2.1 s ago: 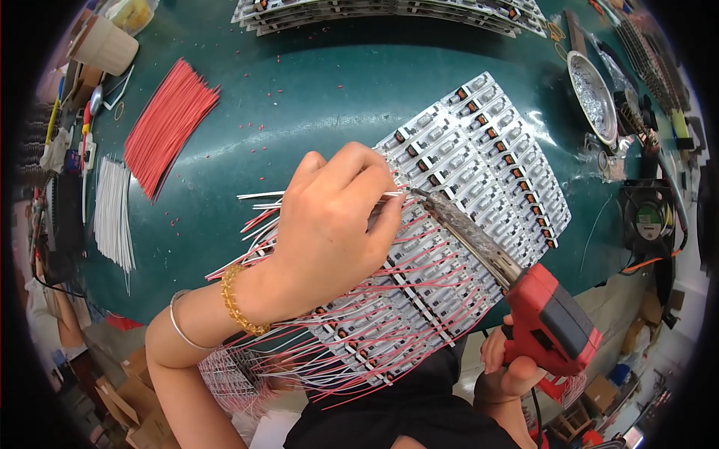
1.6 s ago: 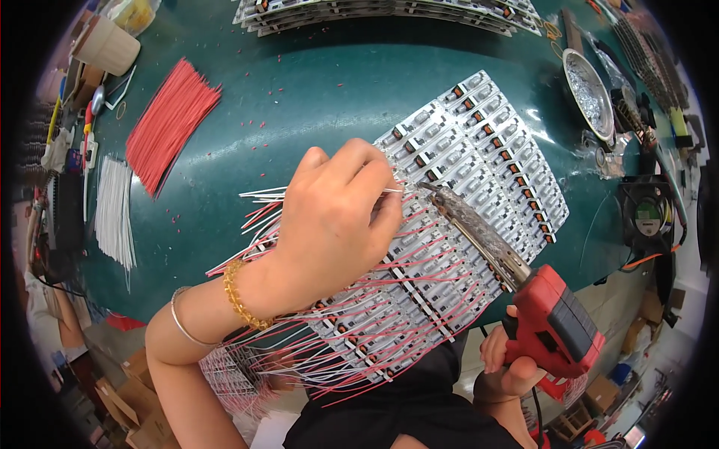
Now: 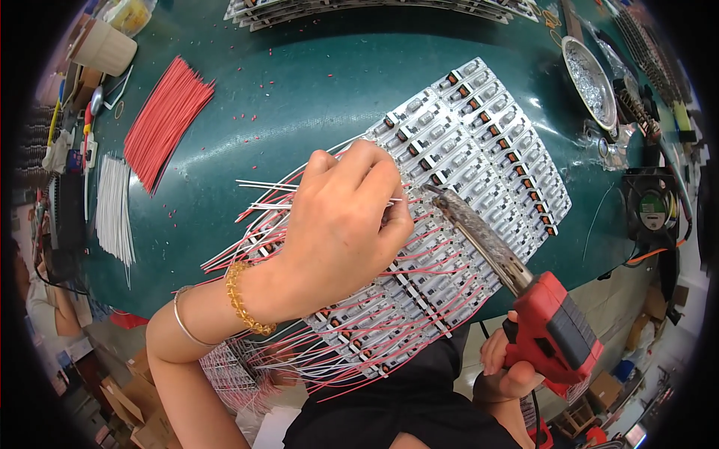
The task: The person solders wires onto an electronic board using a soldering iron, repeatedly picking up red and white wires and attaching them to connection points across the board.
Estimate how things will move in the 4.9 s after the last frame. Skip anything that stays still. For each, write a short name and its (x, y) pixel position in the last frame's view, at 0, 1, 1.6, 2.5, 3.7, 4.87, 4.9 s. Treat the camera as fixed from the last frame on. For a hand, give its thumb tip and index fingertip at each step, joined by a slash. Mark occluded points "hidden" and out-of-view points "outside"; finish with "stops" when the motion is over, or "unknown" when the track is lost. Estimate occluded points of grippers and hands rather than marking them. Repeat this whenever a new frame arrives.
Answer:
red soldering gun: (541, 301) (554, 311) (534, 305) (556, 318) (572, 308) stops
bunch of white wires: (337, 193) (356, 210) (315, 178) hidden hidden hidden hidden
left hand: (386, 201)/(383, 202) (387, 199)/(374, 187) (399, 212)/(400, 212) (415, 226)/(418, 225) (227, 180)/(216, 155) (124, 169)/(119, 183) (122, 179)/(117, 187)
right hand: (518, 378)/(508, 301) (539, 383)/(521, 308) (520, 378)/(503, 313) (538, 388)/(523, 315) (559, 376)/(551, 308) (553, 367)/(542, 311) (553, 367)/(542, 311)

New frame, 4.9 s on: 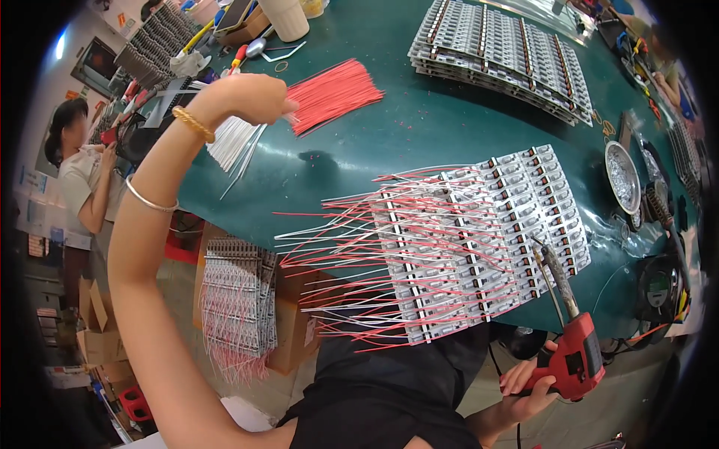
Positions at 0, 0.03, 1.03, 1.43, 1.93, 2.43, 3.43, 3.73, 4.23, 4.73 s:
red soldering gun: (576, 335) (576, 334) (574, 342) (572, 358) (565, 362) (555, 361) (547, 362) (554, 364) (570, 365) (551, 363)
bunch of white wires: (238, 94) (225, 93) (358, 139) (484, 242) (477, 229) (482, 238) (488, 245) (489, 245) (479, 244) (485, 250)
left hand: (280, 107)/(264, 116) (273, 114)/(260, 118) (353, 150)/(343, 150) (494, 249)/(490, 243) (487, 236)/(484, 226) (485, 243)/(482, 234) (484, 248)/(484, 235) (482, 248)/(484, 237) (491, 239)/(488, 235) (488, 255)/(487, 247)
right hand: (558, 381)/(554, 340) (558, 381)/(554, 340) (552, 389)/(548, 344) (551, 409)/(542, 355) (548, 414)/(546, 352) (538, 418)/(530, 360) (529, 411)/(525, 365) (536, 415)/(534, 361) (548, 418)/(541, 360) (525, 422)/(523, 366)

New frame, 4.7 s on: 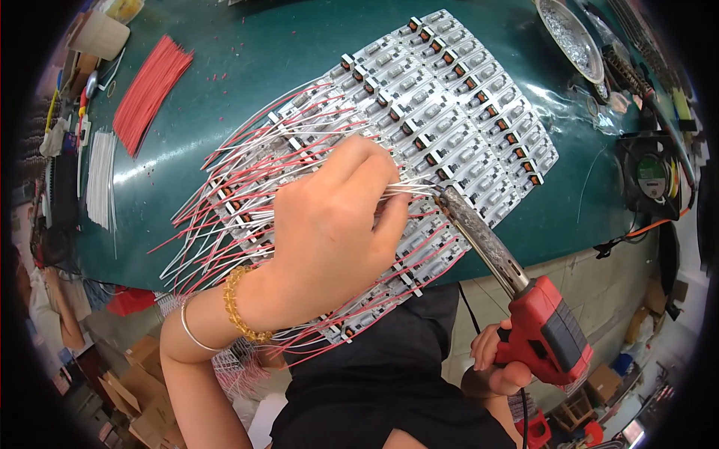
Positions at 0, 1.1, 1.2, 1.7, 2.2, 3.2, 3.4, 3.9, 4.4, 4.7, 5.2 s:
red soldering gun: (536, 305) (551, 315) (552, 318) (528, 322) (542, 327) (530, 327) (529, 331) (542, 331) (534, 336) (525, 341) (544, 339)
bunch of white wires: (384, 192) (376, 208) (386, 209) (394, 212) (388, 209) (404, 232) (405, 231) (390, 230) (409, 244) stops
left hand: (393, 196)/(385, 187) (396, 204)/(389, 197) (399, 211)/(393, 206) (401, 209)/(396, 203) (399, 207)/(397, 204) (417, 221)/(405, 225) (415, 221)/(407, 225) (412, 223)/(402, 228) (420, 241)/(416, 241) stops
right hand: (517, 392)/(501, 313) (534, 390)/(516, 306) (535, 393)/(517, 309) (490, 398)/(499, 323) (522, 396)/(517, 316) (498, 402)/(505, 324) (500, 402)/(505, 322) (518, 404)/(510, 318) (524, 403)/(511, 333) (506, 400)/(488, 343) (528, 401)/(515, 336)

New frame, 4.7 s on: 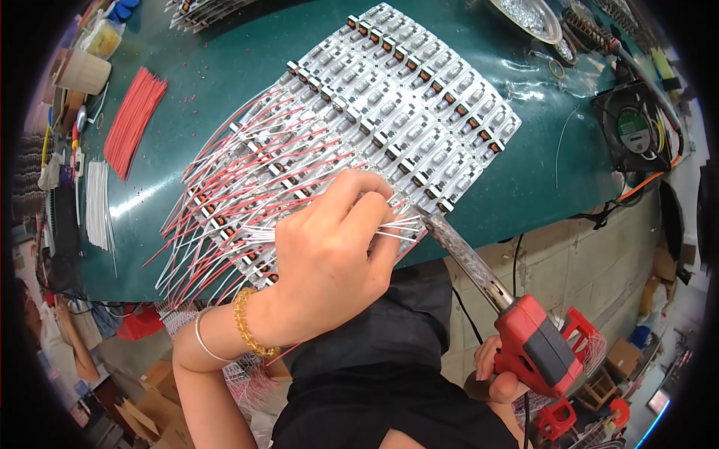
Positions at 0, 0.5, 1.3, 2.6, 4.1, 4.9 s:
red soldering gun: (521, 322) (541, 318) (537, 328) (522, 164) (493, 130) (490, 131)
white circuit board panel: (351, 150) (351, 150) (351, 150) (344, 170) (332, 184) (332, 184)
bunch of white wires: (373, 228) (373, 228) (385, 238) (270, 76) (304, 77) (304, 78)
left hand: (384, 225)/(379, 223) (383, 222)/(377, 223) (397, 226)/(398, 223) (287, 68)/(279, 80) (323, 66)/(306, 78) (322, 66)/(306, 74)
right hand: (507, 387)/(483, 329) (529, 386)/(511, 318) (518, 395)/(506, 330) (517, 278)/(471, 198) (478, 220)/(488, 169) (483, 214)/(482, 176)

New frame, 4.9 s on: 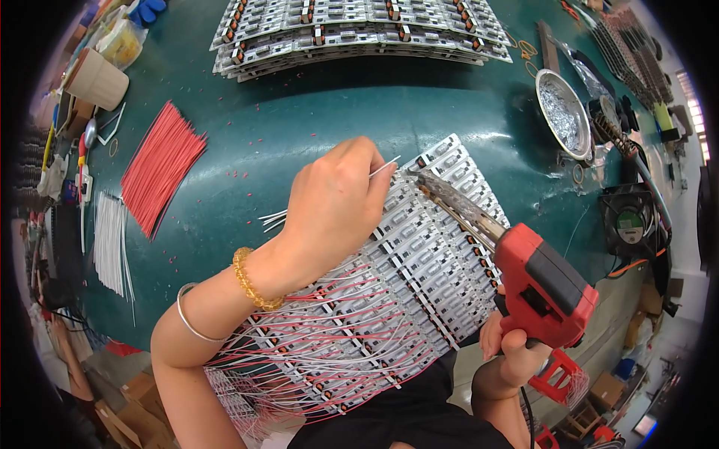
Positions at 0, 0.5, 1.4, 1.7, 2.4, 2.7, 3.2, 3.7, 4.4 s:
red soldering gun: (525, 260) (539, 263) (525, 272) (532, 280) (531, 285) (524, 282) (523, 287) (543, 295) (541, 300)
bunch of white wires: (368, 176) (364, 177) (378, 187) (380, 187) (380, 196) (386, 195) (386, 195) (382, 192) (403, 214)
left hand: (389, 169)/(371, 172) (386, 170)/(370, 173) (398, 186)/(384, 186) (399, 186)/(386, 186) (400, 198)/(392, 190) (400, 197)/(393, 189) (402, 197)/(392, 187) (400, 192)/(390, 186) (405, 211)/(405, 209)
right hand: (514, 335)/(508, 284) (529, 346)/(520, 279) (511, 349)/(504, 290) (513, 359)/(512, 297) (528, 360)/(509, 300) (516, 356)/(502, 307) (507, 364)/(505, 305) (533, 371)/(515, 306) (530, 372)/(511, 308)

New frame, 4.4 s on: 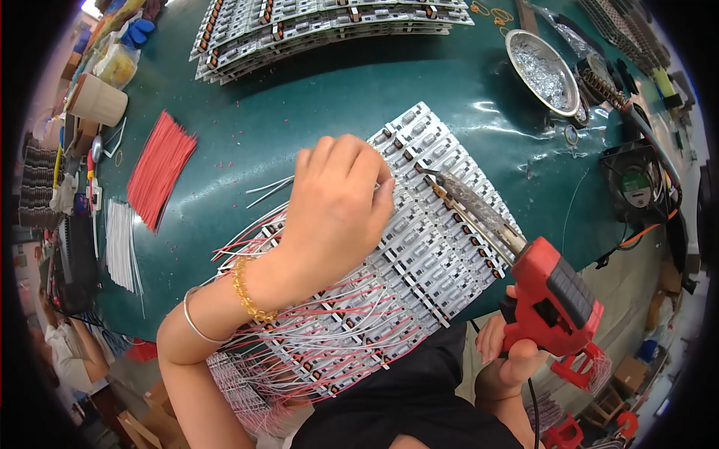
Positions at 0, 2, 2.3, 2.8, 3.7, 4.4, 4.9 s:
red soldering gun: (538, 269) (556, 273) (555, 272) (548, 275) (536, 282) (537, 279) (531, 280)
bunch of white wires: hidden (126, 222) (90, 224) (82, 245) (375, 196) stops
left hand: (379, 183)/(376, 180) (131, 223)/(126, 221) (94, 219)/(102, 219) (84, 238)/(93, 225) (389, 199)/(371, 199) stops
right hand: (527, 351)/(508, 282) (547, 341)/(535, 284) (548, 339)/(536, 284) unknown

